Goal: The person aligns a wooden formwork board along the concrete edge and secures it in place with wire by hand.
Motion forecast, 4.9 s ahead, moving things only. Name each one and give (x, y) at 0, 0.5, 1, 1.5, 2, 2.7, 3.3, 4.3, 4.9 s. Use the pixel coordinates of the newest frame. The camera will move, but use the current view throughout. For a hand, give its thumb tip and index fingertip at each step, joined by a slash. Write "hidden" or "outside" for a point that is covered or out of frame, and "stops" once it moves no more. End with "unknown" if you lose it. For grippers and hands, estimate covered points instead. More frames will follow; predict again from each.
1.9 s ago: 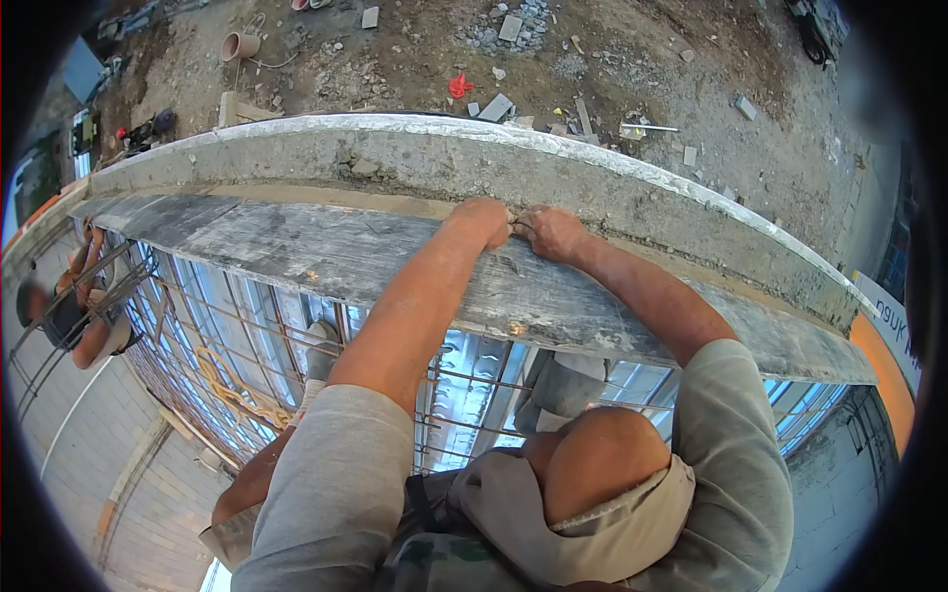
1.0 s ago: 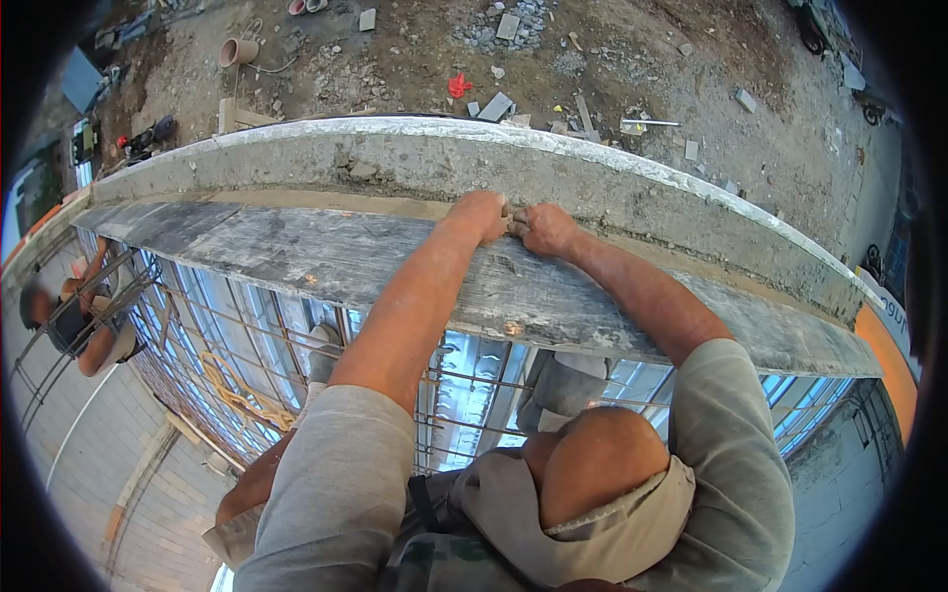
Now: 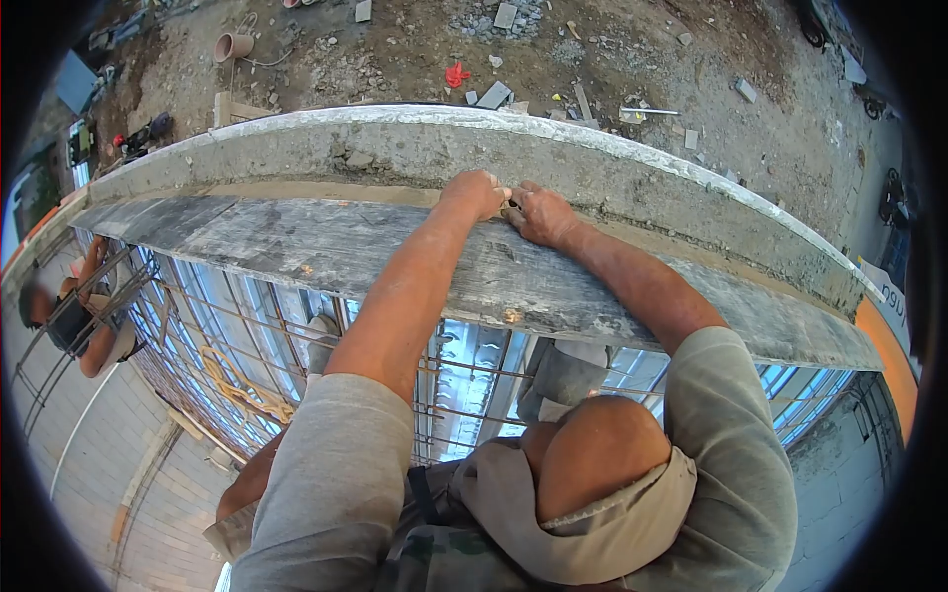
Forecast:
thin metal tie wire: (507, 203) (513, 205) (521, 208) (512, 208) (510, 216) (522, 208) (528, 199) (509, 214) (515, 209)
left hand: (508, 196)/(494, 194) (510, 214)/(509, 205) (508, 212)/(508, 206) (494, 203)/(490, 210) (499, 196)/(501, 207) (509, 207)/(504, 201) (515, 225)/(515, 218) (497, 197)/(490, 207) (506, 202)/(511, 216)
right hand: (506, 213)/(515, 205) (509, 221)/(517, 213) (540, 219)/(533, 216) (523, 221)/(518, 218) (501, 233)/(518, 223) (532, 214)/(535, 214) (522, 201)/(531, 198) (522, 235)/(522, 220) (525, 210)/(528, 209)

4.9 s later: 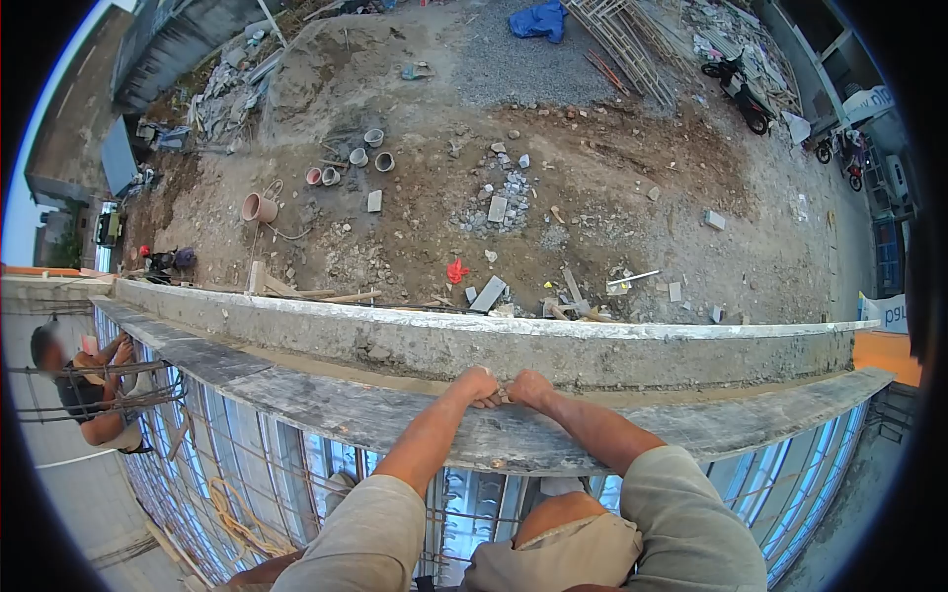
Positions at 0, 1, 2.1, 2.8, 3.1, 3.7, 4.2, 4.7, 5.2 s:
thin metal tie wire: (502, 392) (511, 382) (503, 391) (511, 360) (506, 360) (497, 386) (493, 383) (503, 384) (507, 376)
left hand: (495, 387)/(499, 397) (503, 403)/(499, 395) (496, 386)/(488, 379) (496, 375)/(494, 372) (493, 376)/(489, 371) (487, 379)/(483, 374) (490, 376)/(489, 383) (496, 374)/(504, 391) (493, 382)/(490, 383)
right hand: (510, 392)/(513, 391) (524, 386)/(517, 386) (502, 409)/(499, 403) (487, 391)/(489, 381) (487, 392)/(489, 383) (487, 398)/(501, 389) (485, 393)/(505, 390) (505, 382)/(508, 395) (500, 375)/(506, 380)

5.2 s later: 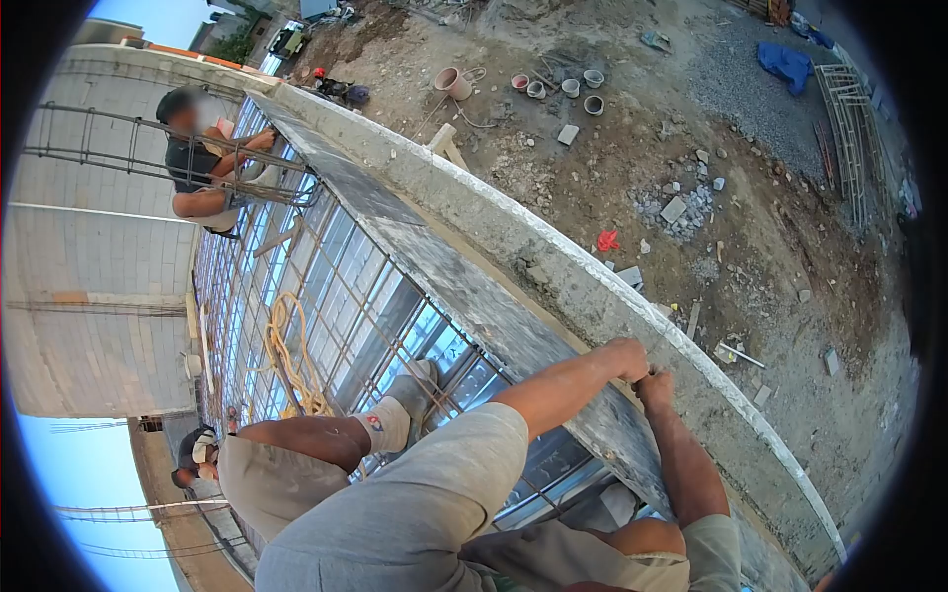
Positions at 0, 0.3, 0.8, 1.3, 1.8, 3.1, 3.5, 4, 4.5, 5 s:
long grey wooden formwork board: (601, 423) (601, 423) (601, 423) (601, 423) (601, 423) (601, 423) (601, 423) (601, 423) (609, 438) (592, 446)
thin metal tie wire: (644, 374) (644, 374) (639, 369) (640, 366) (637, 363) (642, 358) (652, 350) (643, 400) (608, 454) (565, 464)
left hand: (634, 373)/(628, 371) (638, 366)/(629, 364) (640, 356)/(633, 353) (651, 355)/(636, 353) (650, 349)/(634, 351) (649, 351)/(634, 347) (666, 348)/(649, 348) (648, 410)/(645, 413) (598, 478)/(604, 466) (556, 453)/(571, 458)
right hand: (637, 369)/(638, 377) (633, 372)/(637, 368) (621, 382)/(623, 370) (628, 384)/(629, 369) (627, 383)/(625, 380) (627, 388)/(633, 390) (626, 389)/(631, 385) (631, 405)/(629, 401) (626, 437)/(624, 427) (574, 476)/(571, 467)

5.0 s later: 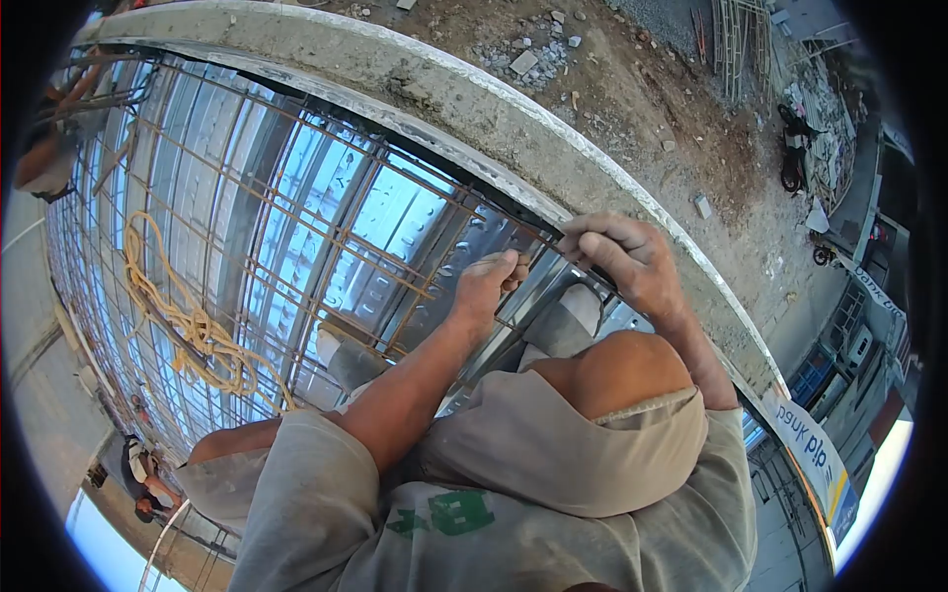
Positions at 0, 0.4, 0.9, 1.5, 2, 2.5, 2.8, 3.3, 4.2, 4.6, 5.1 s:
thin metal tie wire: (539, 252) (532, 263) (557, 278) (537, 245) (539, 242) (539, 241) (540, 243) (548, 241) (548, 241) (540, 245) (537, 246)
left hand: (511, 251)/(525, 258) (517, 268)/(520, 283) (547, 289)/(549, 312) (524, 243)/(530, 249) (528, 236)/(532, 242) (532, 239)/(530, 244) (542, 245)/(541, 241) (541, 242)/(545, 236) (541, 242)/(544, 236) (535, 239)/(543, 240) (530, 245)/(542, 242)
right hand: (583, 239)/(567, 236) (540, 260)/(541, 260) (584, 257)/(561, 260) (546, 251)/(543, 243) (549, 251)/(547, 235) (548, 247)/(546, 235) (548, 255)/(547, 235) (555, 252)/(560, 232) (554, 253)/(561, 246) (540, 247)/(539, 251) (538, 254)/(536, 250)

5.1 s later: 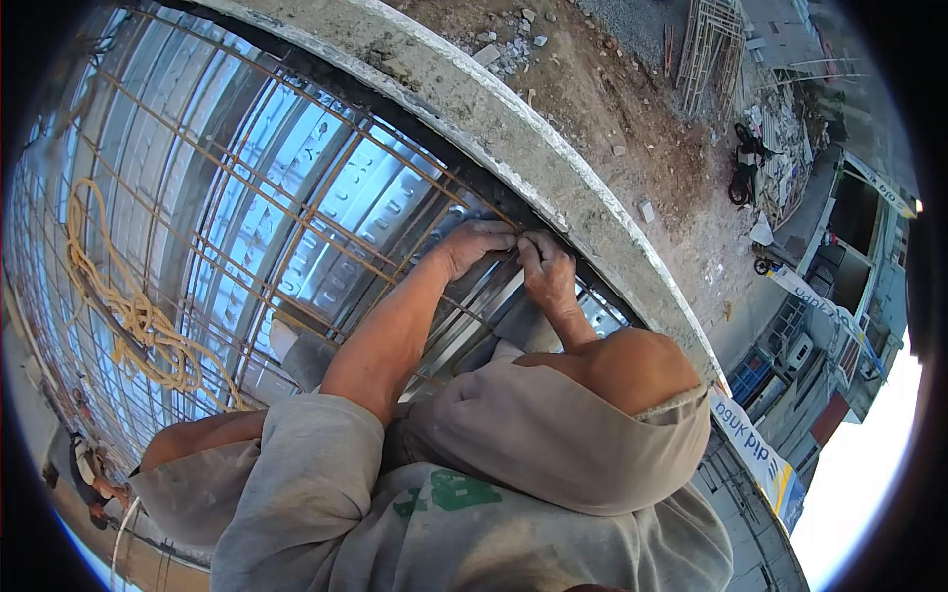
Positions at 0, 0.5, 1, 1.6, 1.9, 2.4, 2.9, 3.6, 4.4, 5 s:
thin metal tie wire: (520, 238) (514, 231) (524, 233) (528, 243) (523, 236) (511, 240) (516, 241) (527, 239) (535, 218) (535, 222)
left hand: (512, 237)/(521, 235) (515, 238)/(523, 233) (518, 236)/(523, 230) (519, 234)/(521, 231) (513, 234)/(509, 230) (507, 234)/(506, 234) (511, 249)/(506, 240) (518, 237)/(515, 231) (523, 223)/(535, 223) (521, 226)/(502, 225)
right hand: (522, 247)/(519, 243) (522, 222)/(530, 229) (525, 239)/(522, 216) (531, 253)/(535, 250) (523, 244)/(530, 240) (534, 249)/(516, 244) (523, 243)/(526, 233) (524, 245)/(530, 230) (524, 251)/(538, 232) (523, 247)/(540, 227)

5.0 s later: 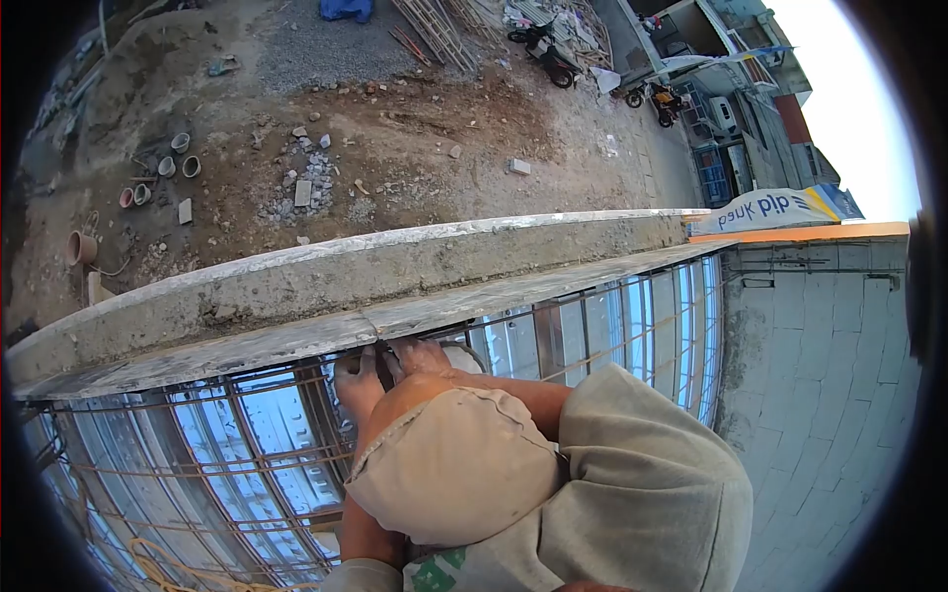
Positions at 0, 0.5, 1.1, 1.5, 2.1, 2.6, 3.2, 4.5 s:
thin metal tie wire: (376, 334) (376, 336) (377, 334) (381, 343) (377, 351) (381, 354) (380, 356) (341, 347)
left hand: (368, 350)/(361, 358) (380, 359)/(368, 358) (376, 350)/(373, 344) (374, 351)/(369, 346) (377, 353)/(372, 353) (378, 359)/(374, 357) (370, 361)/(379, 365) (341, 354)/(342, 352)
right hand: (387, 358)/(384, 332) (389, 361)/(385, 333) (389, 359)/(384, 327) (391, 363)/(383, 336) (389, 360)/(374, 342) (396, 368)/(377, 357) (388, 362)/(381, 356) (429, 352)/(423, 354)

